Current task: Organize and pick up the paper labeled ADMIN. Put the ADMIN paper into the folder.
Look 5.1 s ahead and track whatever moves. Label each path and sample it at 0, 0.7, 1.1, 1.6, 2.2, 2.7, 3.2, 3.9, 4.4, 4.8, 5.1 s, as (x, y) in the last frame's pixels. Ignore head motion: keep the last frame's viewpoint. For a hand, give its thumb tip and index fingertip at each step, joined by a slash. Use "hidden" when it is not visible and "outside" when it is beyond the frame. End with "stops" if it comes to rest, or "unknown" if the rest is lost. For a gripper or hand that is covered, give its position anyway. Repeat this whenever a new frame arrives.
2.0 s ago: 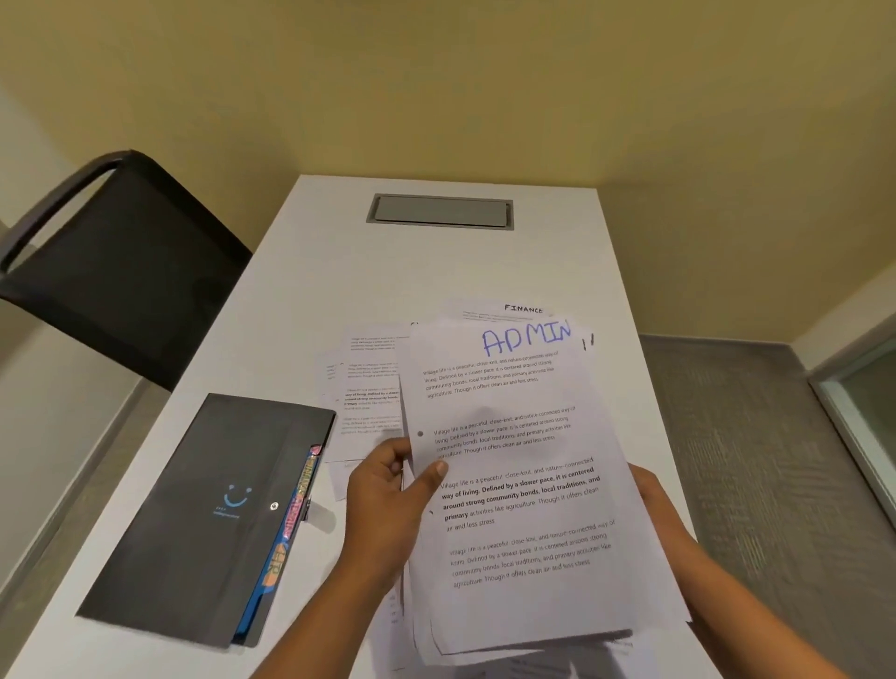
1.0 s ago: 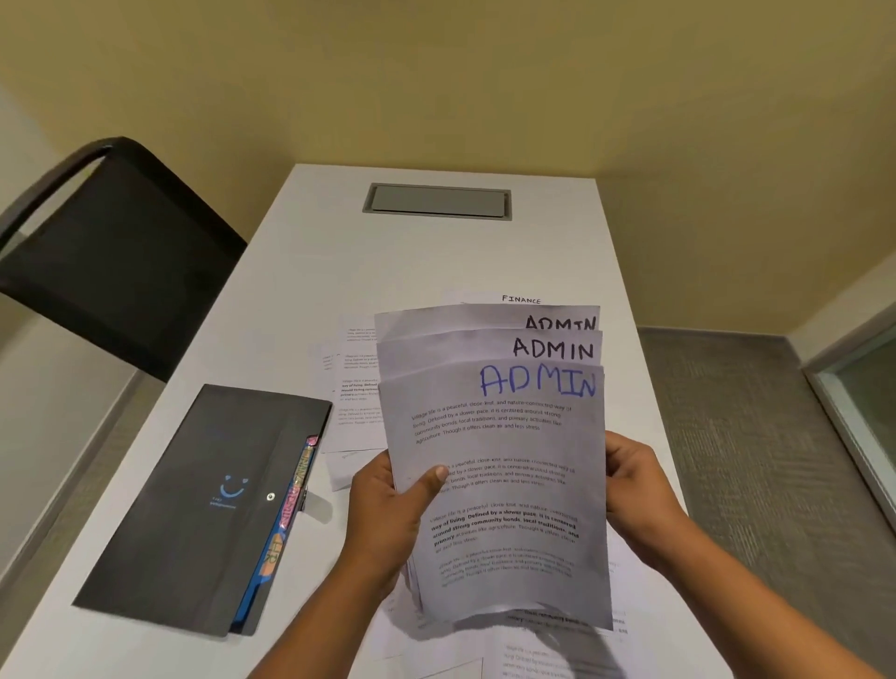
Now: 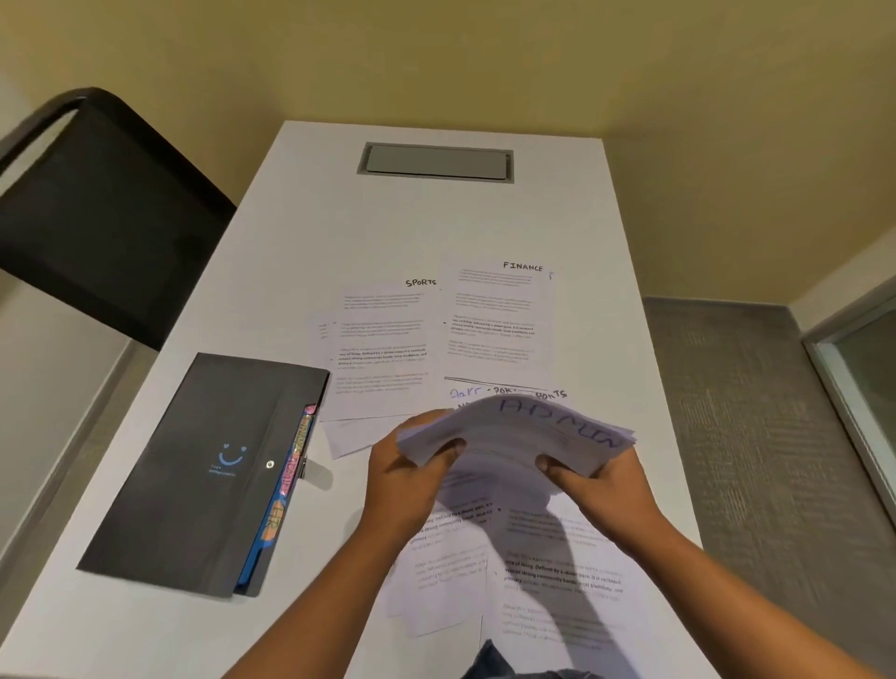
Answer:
stack of ADMIN papers: (511, 441) (463, 433) (468, 443) (440, 449) (450, 446) (451, 431) (374, 371) (328, 428) (312, 421) (312, 407) (285, 401)
black smiley folder with blue dividers: (213, 470) (213, 470) (202, 471) (188, 466) (194, 459) (192, 454) (237, 465) (222, 461) (224, 455) (220, 449) (205, 440)
left hand: (461, 442)/(450, 411) (399, 433)/(398, 418) (268, 518)/(220, 500) (218, 563)/(232, 477) (223, 560)/(217, 473) (195, 519)/(201, 447) (233, 516)/(246, 463) (254, 510)/(245, 457) (251, 510)/(240, 456) (238, 506)/(221, 454) (239, 505)/(209, 455)
right hand: (539, 461)/(547, 430) (514, 473)/(510, 488) (498, 469)/(497, 490) (462, 480)/(464, 493) (472, 476)/(474, 492) (479, 479)/(473, 487) (407, 400)/(390, 403) (343, 427)/(332, 432) (322, 416)/(317, 424) (327, 415)/(338, 423) (305, 417)/(300, 426)

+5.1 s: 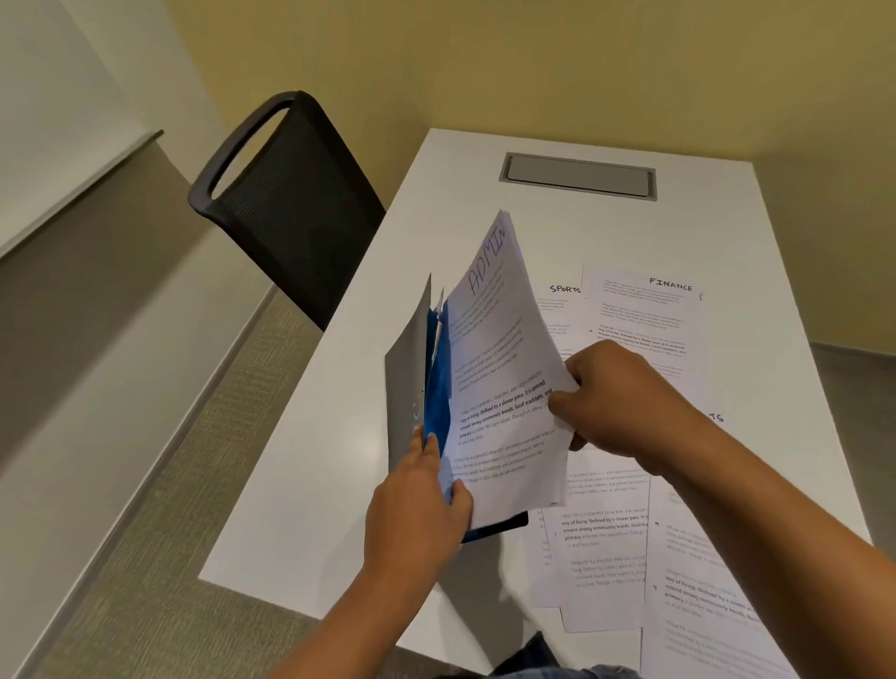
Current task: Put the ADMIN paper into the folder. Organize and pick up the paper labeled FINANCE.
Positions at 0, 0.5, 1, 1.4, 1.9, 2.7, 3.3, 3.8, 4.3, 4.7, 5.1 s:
stack of ADMIN papers: (500, 381) (479, 382) (456, 403) (462, 400) (470, 430) hidden hidden hidden hidden hidden hidden
black smiley folder with blue dividers: (420, 406) (419, 410) (432, 411) (434, 407) (413, 430) stops
FINANCE sheet with black heading: (707, 595) (707, 595) (707, 595) (707, 595) (707, 595) (707, 595) (833, 602) (864, 547) (844, 552) (853, 545) (858, 530)
FINANCE sheet with black heading: (605, 539) (605, 539) (605, 539) (605, 539) (605, 539) (605, 539) (605, 539) (605, 539) (593, 504) (605, 510) (625, 539)
left hand: (467, 467)/(432, 419) (445, 461)/(430, 420) (440, 464)/(434, 417) (448, 462)/(446, 416) (466, 494)/(462, 437) (606, 545)/(565, 491) (691, 577)/(656, 567) (690, 537)/(692, 527) (606, 525)/(537, 527) (607, 524)/(556, 519) (586, 536)/(589, 532)
right hand: (557, 395)/(546, 403) (523, 385)/(526, 399) (457, 446)/(475, 442) (454, 428)/(474, 446) (569, 479)/(570, 473) (759, 606)/(760, 557) (764, 617)/(775, 555) (808, 565)/(803, 555) (819, 570)/(806, 568) (844, 576)/(828, 569) (842, 558)/(824, 552)

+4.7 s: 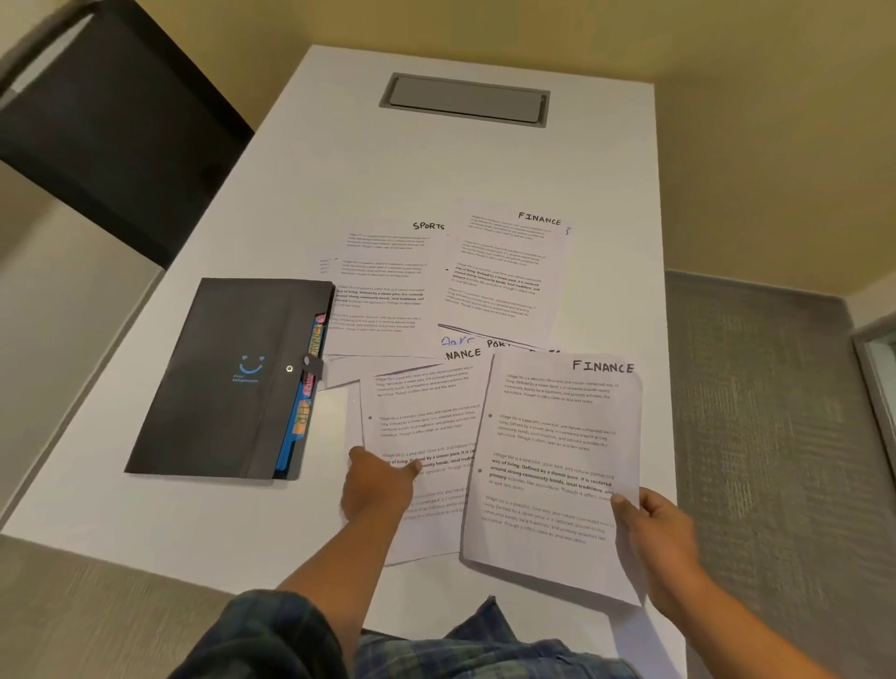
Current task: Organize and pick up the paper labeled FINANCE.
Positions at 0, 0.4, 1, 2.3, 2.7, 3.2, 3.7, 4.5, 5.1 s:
FINANCE sheet with black heading: (557, 469) (562, 455) (524, 480) (595, 501) (593, 500) (594, 495) (614, 476) (659, 358) (578, 307)
FINANCE sheet with black heading: (424, 448) (427, 474) (412, 438) (568, 352) (573, 352) (579, 350) (602, 335) (571, 258) (526, 218)
FINANCE sheet with blue heading: (456, 342) (456, 342) hidden (415, 440) (416, 446) (401, 463) (469, 414) (511, 459) (505, 402)
left hand: (422, 461)/(377, 458) (386, 473)/(392, 469) (407, 462)/(408, 449) (399, 468)/(346, 464) (388, 472)/(382, 472) (378, 462)/(372, 453) (454, 464)/(447, 419) (457, 429)/(418, 401) (411, 401)/(407, 377)
right hand: (618, 498)/(607, 493) (619, 481)/(607, 477) (588, 484)/(574, 473) (639, 487)/(636, 478) (644, 490)/(640, 479) (642, 485)/(638, 477) (637, 473)/(631, 461) (601, 422)/(591, 418) (535, 421)/(540, 404)

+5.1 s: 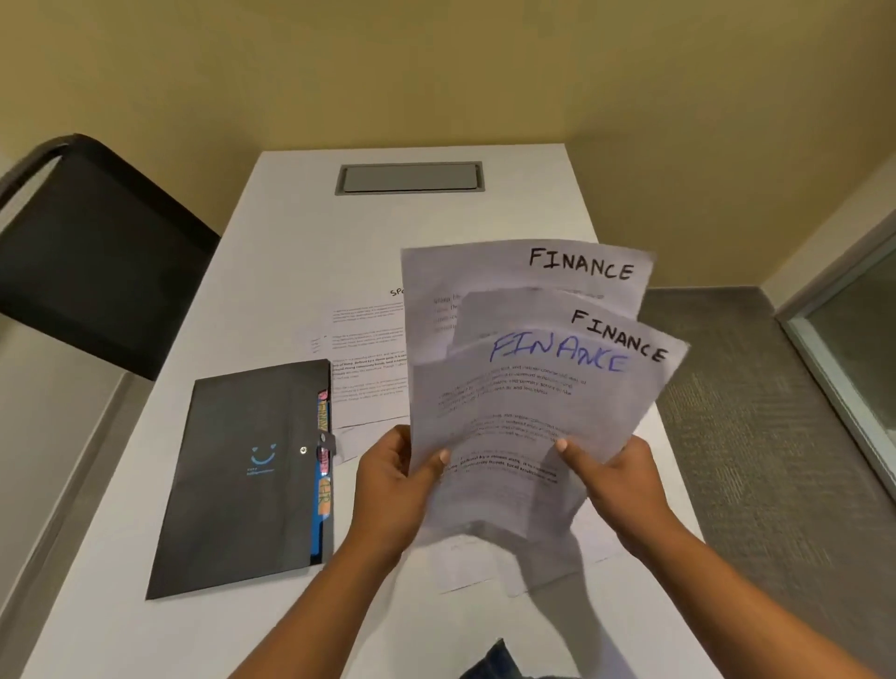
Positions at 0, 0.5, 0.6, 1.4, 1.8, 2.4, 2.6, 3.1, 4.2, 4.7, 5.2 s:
FINANCE sheet with blue heading: (518, 434) (492, 429) (493, 427) (466, 359) (422, 346) (402, 348) (411, 351) (419, 389) (424, 417) (395, 411) (458, 331)
FINANCE sheet with black heading: (500, 317) (500, 317) (500, 317) (500, 317) (496, 296) (491, 293) (517, 310) (538, 403) (516, 385) (481, 391) (482, 382)
SPORTS sheet with blue heading: hidden hidden hidden hidden hidden (517, 225) (548, 261) (566, 344) (552, 318) stops
left hand: (448, 448)/(442, 427) (443, 438)/(432, 418) (444, 439)/(436, 419) (416, 396)/(418, 385) (382, 386)/(384, 374) (367, 388)/(367, 375) (371, 391)/(370, 379) (379, 435)/(379, 418) (398, 457)/(397, 442) (396, 414)/(413, 415) (436, 419)/(423, 398)
right hand: (558, 441)/(560, 425) (537, 427)/(535, 403) (536, 428)/(534, 401) (519, 366)/(512, 365) (504, 352)/(540, 361) (538, 333)/(554, 331) (558, 326)/(566, 337) (591, 452)/(591, 458) (546, 469)/(545, 461) (539, 443)/(530, 426) (520, 431)/(520, 405)

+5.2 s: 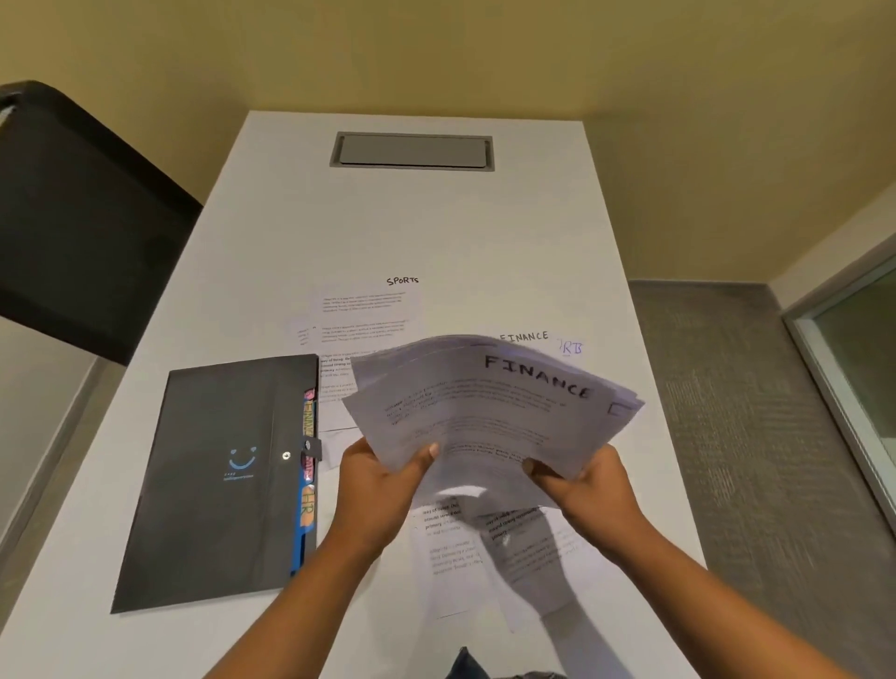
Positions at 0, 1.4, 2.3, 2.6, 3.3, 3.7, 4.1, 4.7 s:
FINANCE sheet with black heading: (490, 420) (429, 413) (419, 427) (418, 440) (421, 445) (413, 433) (421, 297) (513, 302)
FINANCE sheet with black heading: (525, 339) (545, 414) (547, 418) (548, 426) (560, 405) (605, 373) (472, 456) (504, 453)
left hand: (434, 447)/(419, 424) (383, 437)/(384, 420) (373, 447)/(375, 428) (372, 462)/(375, 446) (373, 465)/(373, 448) (374, 456)/(372, 437) (412, 458)/(413, 436) (429, 451)/(434, 429)
right hand: (526, 462)/(529, 436) (556, 453)/(595, 451) (591, 449)/(605, 452) (600, 452)/(601, 460) (638, 438)/(632, 435) (665, 445)/(661, 433) (570, 467)/(575, 460) (543, 451)/(545, 431)

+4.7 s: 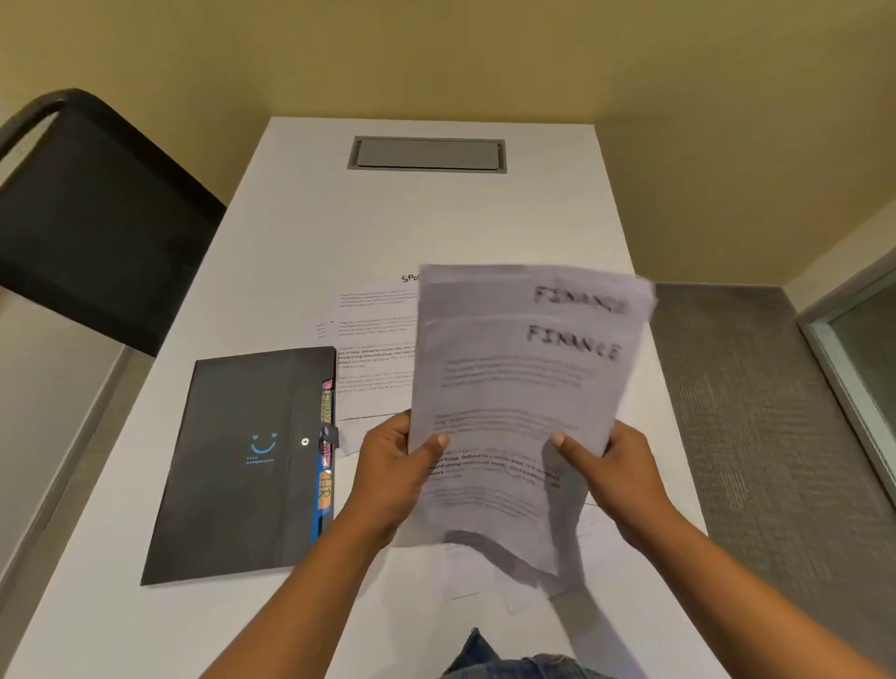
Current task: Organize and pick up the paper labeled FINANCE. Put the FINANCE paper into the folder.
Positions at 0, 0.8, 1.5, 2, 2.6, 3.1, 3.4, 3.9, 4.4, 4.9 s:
black smiley folder with blue dividers: (246, 461) (246, 461) (246, 461) (242, 459) (225, 456) (236, 455) (236, 450) (278, 451) (265, 446) (269, 462)
FINANCE sheet with black heading: (515, 434) (516, 425) (461, 430) (479, 434) (466, 435) (470, 431) (467, 427) (420, 402) (351, 439) (328, 448)
left hand: (444, 433)/(449, 413) (461, 423)/(456, 404) (401, 417)/(396, 400) (321, 509)/(257, 477) (283, 503)/(252, 458) (282, 500)/(253, 447) (276, 493)/(244, 443) (275, 499)/(290, 436) (295, 489)/(288, 442) (295, 502)/(280, 442)
right hand: (553, 434)/(555, 415) (555, 419)/(560, 402) (526, 455)/(516, 456) (530, 462)/(523, 460) (516, 460)/(514, 461) (521, 458)/(518, 456) (519, 456)/(516, 451) (482, 423)/(467, 420) (402, 435)/(385, 446) (348, 465)/(356, 475)

